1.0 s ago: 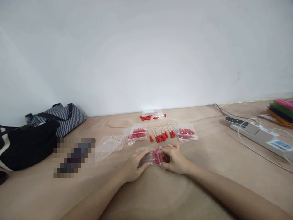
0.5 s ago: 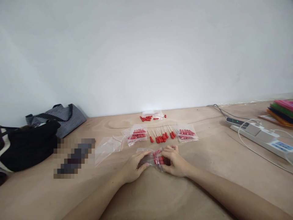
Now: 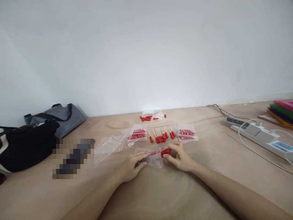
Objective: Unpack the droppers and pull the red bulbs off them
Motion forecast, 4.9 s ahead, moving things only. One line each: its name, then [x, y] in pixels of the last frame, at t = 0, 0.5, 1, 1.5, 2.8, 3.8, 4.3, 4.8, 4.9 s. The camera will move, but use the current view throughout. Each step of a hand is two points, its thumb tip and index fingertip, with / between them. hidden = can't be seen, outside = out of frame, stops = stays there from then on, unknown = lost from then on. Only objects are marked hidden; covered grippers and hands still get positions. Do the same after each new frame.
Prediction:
clear zip bag: [152, 158] [150, 158] [149, 159] [149, 160] [151, 158] [111, 144] [110, 143] [107, 145] [107, 145]
bunch of red-bulb droppers: [164, 153] [185, 127] [168, 133] [168, 133] [168, 133] hidden hidden hidden hidden
bunch of red-bulb droppers: [152, 153] [152, 153] [152, 153] [152, 153] [159, 157] [167, 133] [161, 134] [163, 135] hidden
left hand: [146, 163]/[152, 154] [141, 163]/[147, 154] [142, 161]/[147, 155] [142, 162]/[148, 154] [146, 164]/[147, 151] [107, 146]/[106, 142] [118, 143]/[120, 137] [130, 137]/[130, 133] [136, 134]/[136, 130]
right hand: [164, 156]/[163, 155] [185, 128]/[185, 128] [168, 134]/[166, 134] [170, 143]/[169, 144] [162, 162]/[162, 159] [167, 133]/[166, 132] [152, 139]/[152, 139] [159, 150]/[158, 149] [165, 155]/[162, 155]

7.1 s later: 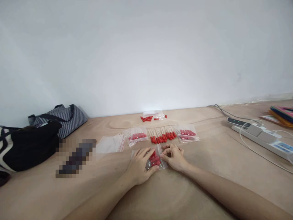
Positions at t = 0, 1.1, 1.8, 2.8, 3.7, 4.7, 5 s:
left hand: [158, 167]/[156, 150] [157, 152]/[161, 154] [158, 153]/[158, 156] [156, 152]/[159, 157] [157, 153]/[157, 161] [153, 168]/[153, 148] [152, 165]/[152, 147]

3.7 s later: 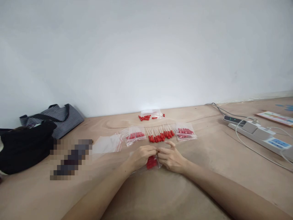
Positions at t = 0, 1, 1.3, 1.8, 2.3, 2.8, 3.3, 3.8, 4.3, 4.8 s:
clear zip bag: [148, 163] [150, 158] [150, 158] [150, 158] [150, 157] [149, 157] [148, 156] [148, 156] [148, 156] [149, 159]
bunch of red-bulb droppers: hidden hidden [153, 159] [155, 159] [162, 153] [169, 149] [164, 131] [158, 135] stops
left hand: [155, 152]/[155, 160] [151, 168]/[151, 147] [150, 165]/[150, 146] [150, 167]/[152, 149] [146, 166]/[150, 150] [145, 166]/[149, 152] [144, 165]/[148, 151] [144, 165]/[148, 152] [144, 165]/[148, 151] [147, 167]/[150, 151]
right hand: [158, 157]/[160, 163] [157, 152]/[158, 158] [156, 159]/[155, 158] [156, 165]/[156, 160] [163, 157]/[160, 154] [171, 152]/[170, 150] [165, 133]/[164, 133] [155, 135]/[158, 137] [164, 140]/[164, 141] [157, 160]/[155, 157]

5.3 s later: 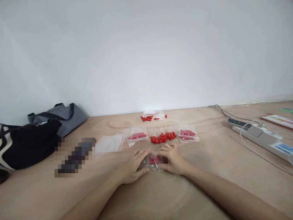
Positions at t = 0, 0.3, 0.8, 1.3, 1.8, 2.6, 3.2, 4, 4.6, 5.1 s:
clear zip bag: [151, 161] [152, 161] [153, 160] [148, 159] [144, 159] [117, 150] [114, 150] [104, 157] stops
clear zip bag: [137, 134] [137, 134] [137, 134] [137, 134] [137, 134] [137, 134] [137, 134] [141, 141] [150, 161] [152, 162]
bunch of red-bulb droppers: [154, 161] [159, 160] [178, 145] [169, 133] [169, 134] [167, 135] [167, 135] hidden hidden hidden
left hand: [148, 170]/[151, 151] [149, 169]/[152, 152] [148, 166]/[153, 156] [141, 161]/[139, 149] [138, 158]/[134, 157] [119, 141]/[118, 138] [125, 141]/[126, 135] [144, 149]/[146, 149] [147, 171]/[151, 151] [149, 162]/[152, 154]
right hand: [157, 167]/[155, 159] [160, 164]/[159, 161] [180, 146]/[179, 144] [169, 133]/[169, 132] [168, 139]/[167, 135] [169, 137]/[166, 136] [170, 136]/[168, 135] [170, 150]/[168, 152] [163, 170]/[159, 156] [166, 163]/[164, 161]

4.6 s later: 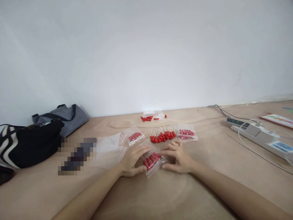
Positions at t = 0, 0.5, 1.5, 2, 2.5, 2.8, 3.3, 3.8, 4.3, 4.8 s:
clear zip bag: [149, 160] [151, 161] [152, 165] [150, 168] [149, 168] [147, 167] [148, 167] [148, 168] [152, 164] [152, 162]
left hand: [146, 169]/[150, 150] [148, 161]/[152, 153] [154, 164]/[155, 155] [158, 157]/[164, 157] [156, 157]/[160, 159] [155, 155]/[160, 157] [154, 154]/[153, 163] [153, 153]/[158, 154] [153, 175]/[155, 152] [152, 171]/[154, 150]
right hand: [162, 169]/[158, 156] [165, 162]/[164, 160] [162, 161]/[166, 164] [162, 160]/[164, 164] [161, 160]/[158, 163] [161, 156]/[160, 159] [163, 154]/[161, 160] [163, 157]/[162, 161] [163, 159]/[163, 164] [159, 170]/[157, 158]

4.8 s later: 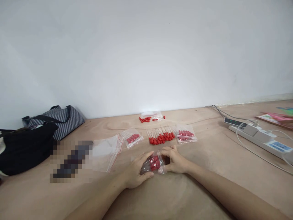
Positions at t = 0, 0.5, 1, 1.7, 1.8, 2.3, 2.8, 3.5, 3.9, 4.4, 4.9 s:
clear zip bag: [152, 164] [151, 165] [154, 163] [149, 161] [149, 161] [149, 160] [150, 162] [153, 165] [152, 163] [124, 142] [107, 149]
bunch of red-bulb droppers: [155, 164] [157, 165] [167, 156] [176, 147] [180, 139] [173, 132] [173, 136] [172, 135] [172, 135] hidden hidden
red-bulb dropper: hidden hidden [147, 156] [147, 156] [147, 156] [147, 156] [147, 156] [154, 160] [164, 149] [173, 136] hidden
left hand: [152, 174]/[154, 152] [152, 175]/[155, 153] [151, 173]/[154, 153] [147, 170]/[149, 152] stops
right hand: [159, 173]/[157, 160] [159, 173]/[155, 163] [171, 161]/[167, 156] [180, 150]/[176, 145] [183, 142]/[180, 138] [173, 134]/[173, 133] [175, 137]/[174, 140] [157, 163]/[160, 162] [170, 144]/[171, 145] [172, 135]/[175, 137] [165, 139]/[164, 141]

